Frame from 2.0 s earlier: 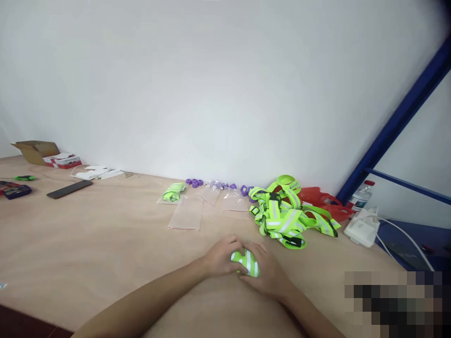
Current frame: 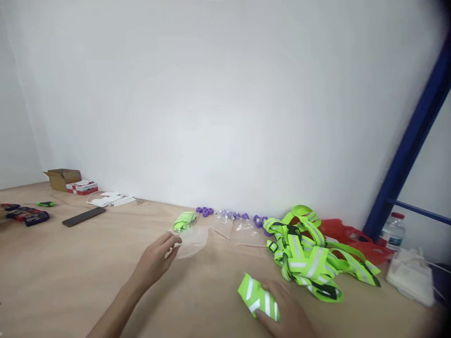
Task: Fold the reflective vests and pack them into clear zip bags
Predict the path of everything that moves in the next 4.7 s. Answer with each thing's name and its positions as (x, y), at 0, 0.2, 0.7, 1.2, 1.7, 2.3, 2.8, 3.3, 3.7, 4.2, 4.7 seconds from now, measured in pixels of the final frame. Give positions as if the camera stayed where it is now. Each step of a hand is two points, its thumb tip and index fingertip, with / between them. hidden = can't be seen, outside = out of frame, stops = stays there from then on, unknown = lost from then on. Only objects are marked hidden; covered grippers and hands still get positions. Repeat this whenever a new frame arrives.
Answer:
folded neon green reflective vest: (258, 298) (257, 305) (252, 304) (250, 315) (250, 318) (251, 319) (249, 325) (256, 314) (255, 312) (256, 302) (256, 303)
clear zip bag: (190, 241) (207, 238) (229, 256) (231, 256) (235, 257) (228, 250) (229, 251) (243, 258) (252, 273) (221, 269) (226, 269)
left hand: (175, 246)/(181, 247) (196, 251)/(206, 250) (236, 280)/(232, 278) (221, 270)/(228, 272) (223, 276)/(233, 275) (215, 281)/(233, 268) (229, 283)/(232, 257) (234, 290)/(244, 273) (246, 312)/(250, 285) (235, 278)/(234, 266) (239, 289)/(248, 288)
right hand: (262, 308)/(258, 290) (262, 312)/(257, 289) (252, 329)/(249, 283) (256, 334)/(244, 292) outside/(244, 295) outside/(244, 296) outside/(243, 300) (259, 333)/(254, 293) (258, 331)/(252, 292) (260, 319)/(251, 283) (259, 318)/(251, 283)

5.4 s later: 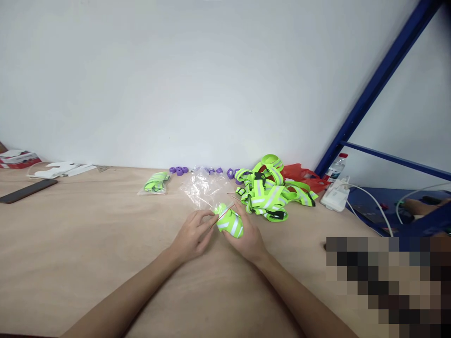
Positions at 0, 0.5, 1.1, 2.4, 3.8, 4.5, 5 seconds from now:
folded neon green reflective vest: (229, 221) (229, 218) (226, 222) (222, 221) (216, 217) (216, 215) (217, 213)
clear zip bag: (207, 193) (211, 197) (210, 208) (203, 210) (202, 203) (206, 204) (208, 205)
left hand: (210, 229)/(222, 215) (209, 229)/(215, 224) (230, 218)/(228, 213) (223, 215)/(223, 210) (226, 218)/(223, 216) (230, 223)/(228, 222) (228, 224)/(225, 217)
right hand: (226, 228)/(234, 200) (228, 226)/(230, 204) (227, 232)/(227, 210) (227, 224)/(230, 215) (226, 235)/(221, 225) (226, 230)/(226, 233) (229, 230)/(225, 228)

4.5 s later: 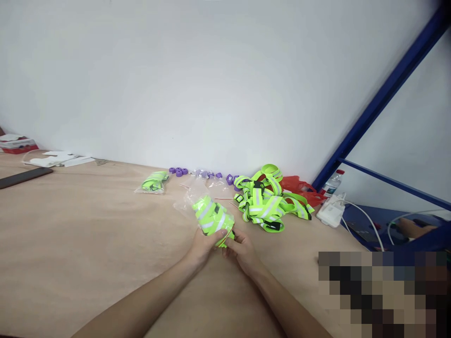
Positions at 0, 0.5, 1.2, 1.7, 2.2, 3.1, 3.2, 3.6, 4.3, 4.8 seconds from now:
folded neon green reflective vest: (214, 221) (214, 219) (215, 219) (214, 217) (214, 217) (210, 216) (211, 215) (209, 216) (200, 207) (215, 212)
clear zip bag: (204, 208) (206, 210) (206, 210) (208, 210) (212, 214) (212, 216) (213, 216) (211, 217) (203, 209) (216, 213)
left hand: (228, 230)/(225, 229) (225, 231)/(222, 224) (227, 231)/(223, 227) (227, 231)/(225, 225) (231, 236)/(225, 225) (229, 232)/(224, 228) (230, 233)/(226, 227) (228, 229)/(226, 227) (218, 220)/(215, 217) (228, 234)/(228, 231)
right hand: (223, 237)/(222, 240) (225, 238)/(221, 235) (226, 236)/(222, 234) (225, 234)/(222, 235) (222, 237)/(221, 235) (224, 236)/(221, 232) (225, 236)/(224, 233) (225, 232)/(223, 233) (241, 222)/(237, 224) (226, 229)/(227, 236)

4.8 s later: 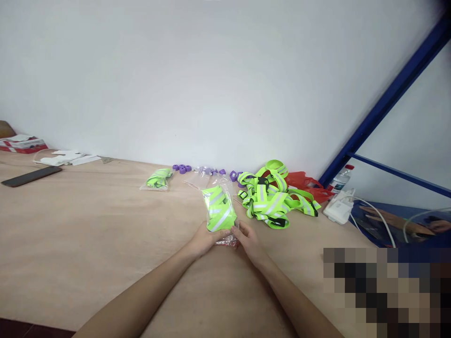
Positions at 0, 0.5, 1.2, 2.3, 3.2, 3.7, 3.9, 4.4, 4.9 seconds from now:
folded neon green reflective vest: (219, 208) (222, 213) (223, 215) (224, 215) (225, 211) (223, 210) (225, 211) (225, 216) (221, 215)
clear zip bag: (220, 209) (223, 212) (223, 214) (225, 215) (226, 211) (224, 209) (226, 211) (225, 215) (224, 219)
left hand: (232, 231)/(232, 227) (232, 238)/(234, 234) (233, 237)/(234, 240) (236, 237)/(236, 236) (235, 234)/(235, 236) (234, 233)/(231, 236) (235, 237)/(235, 240) (233, 240)/(230, 245) (231, 232)/(229, 235)
right hand: (230, 226)/(231, 232) (231, 229)/(229, 238) (228, 234)/(225, 244) (232, 229)/(234, 243) (233, 232)/(235, 250) (231, 229)/(226, 238) (232, 229)/(229, 235) (231, 231)/(231, 240) (243, 217)/(236, 236)

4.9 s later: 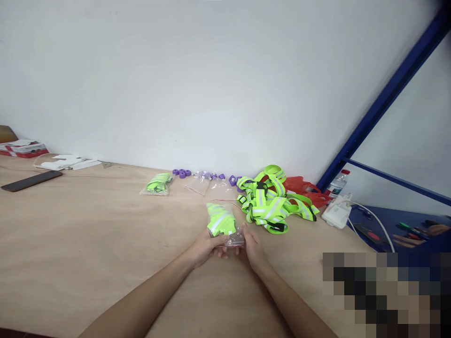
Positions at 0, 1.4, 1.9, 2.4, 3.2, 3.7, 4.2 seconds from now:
folded neon green reflective vest: (221, 220) (223, 275) (224, 273) (223, 274) (223, 277) stops
clear zip bag: (223, 223) (222, 270) (223, 268) (223, 270) (222, 272) stops
right hand: (243, 221)/(236, 241) (232, 230)/(230, 236) (231, 231)/(231, 236) (233, 229)/(232, 237) (229, 232)/(231, 238) stops

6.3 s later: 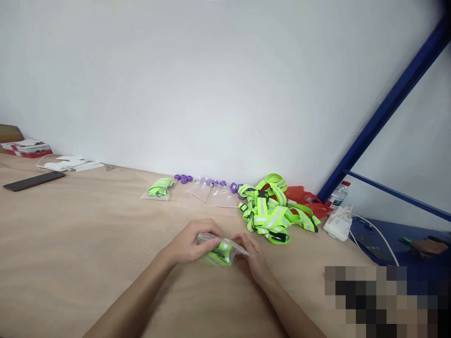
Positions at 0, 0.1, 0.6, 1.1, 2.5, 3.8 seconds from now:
folded neon green reflective vest: (220, 252) (222, 260) (211, 241) (186, 206) (209, 231) (211, 232)
clear zip bag: (221, 251) (226, 260) (211, 240) (186, 205) (211, 233) (211, 234)
left hand: (221, 241)/(223, 244) (229, 254)/(233, 253) (215, 222)/(219, 222) (184, 197)/(188, 199) (230, 246)/(229, 248) (227, 248)/(229, 248)
right hand: (241, 234)/(233, 240) (240, 233)/(232, 240) (241, 234)/(232, 241) (240, 235)/(232, 244) (234, 243)/(230, 243) (233, 244)/(227, 248)

